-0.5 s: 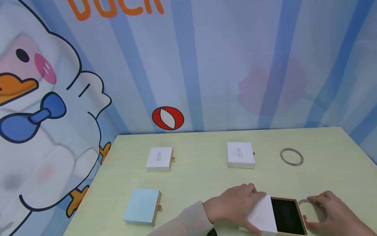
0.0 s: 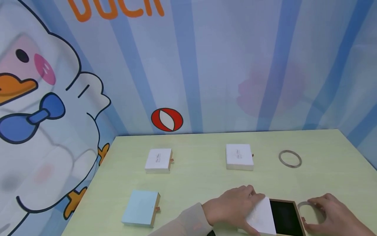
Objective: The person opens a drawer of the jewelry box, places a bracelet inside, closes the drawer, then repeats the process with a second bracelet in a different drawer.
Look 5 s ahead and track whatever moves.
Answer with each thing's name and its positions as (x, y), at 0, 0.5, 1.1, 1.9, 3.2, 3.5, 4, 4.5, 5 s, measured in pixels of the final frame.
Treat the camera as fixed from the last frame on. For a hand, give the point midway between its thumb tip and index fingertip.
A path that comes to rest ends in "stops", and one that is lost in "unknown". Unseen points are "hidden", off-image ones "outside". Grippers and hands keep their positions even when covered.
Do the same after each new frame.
silver bangle bracelet: (311, 214) (315, 211) (315, 209) (310, 211) (300, 217) (297, 218) (294, 219) (291, 218) (288, 217)
right hand: (294, 207) (298, 203) (298, 200) (293, 202) (283, 208) (281, 208) (279, 209) (277, 208) (274, 209)

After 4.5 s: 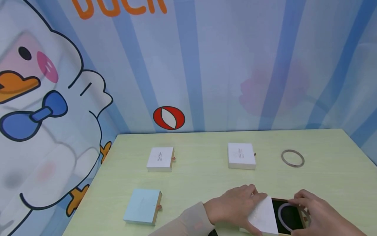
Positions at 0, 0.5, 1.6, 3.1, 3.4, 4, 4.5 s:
silver bangle bracelet: (293, 218) (291, 217) (288, 215) stops

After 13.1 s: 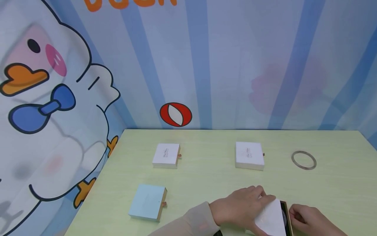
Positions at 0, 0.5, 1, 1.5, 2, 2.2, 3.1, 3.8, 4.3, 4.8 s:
left hand: (265, 209) (264, 209) (265, 208) (265, 208) (264, 208) (264, 209) (264, 208) (266, 201) (262, 194) (257, 182)
right hand: (282, 210) (279, 210) (278, 209) (276, 210) (276, 210) (276, 210) (277, 210) (276, 209) (279, 202) (282, 191)

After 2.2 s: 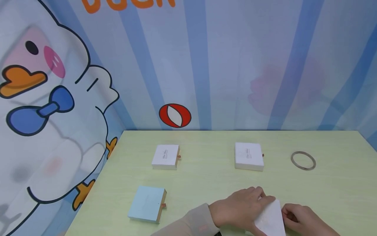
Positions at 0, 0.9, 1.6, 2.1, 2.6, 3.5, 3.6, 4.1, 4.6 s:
left hand: (264, 210) (264, 209) (266, 202) (262, 195) (257, 183) (251, 167) (251, 166) (249, 159) (247, 155)
right hand: (276, 211) (276, 210) (275, 210) (279, 203) (281, 192) (277, 176) (275, 175) (272, 166) (266, 158)

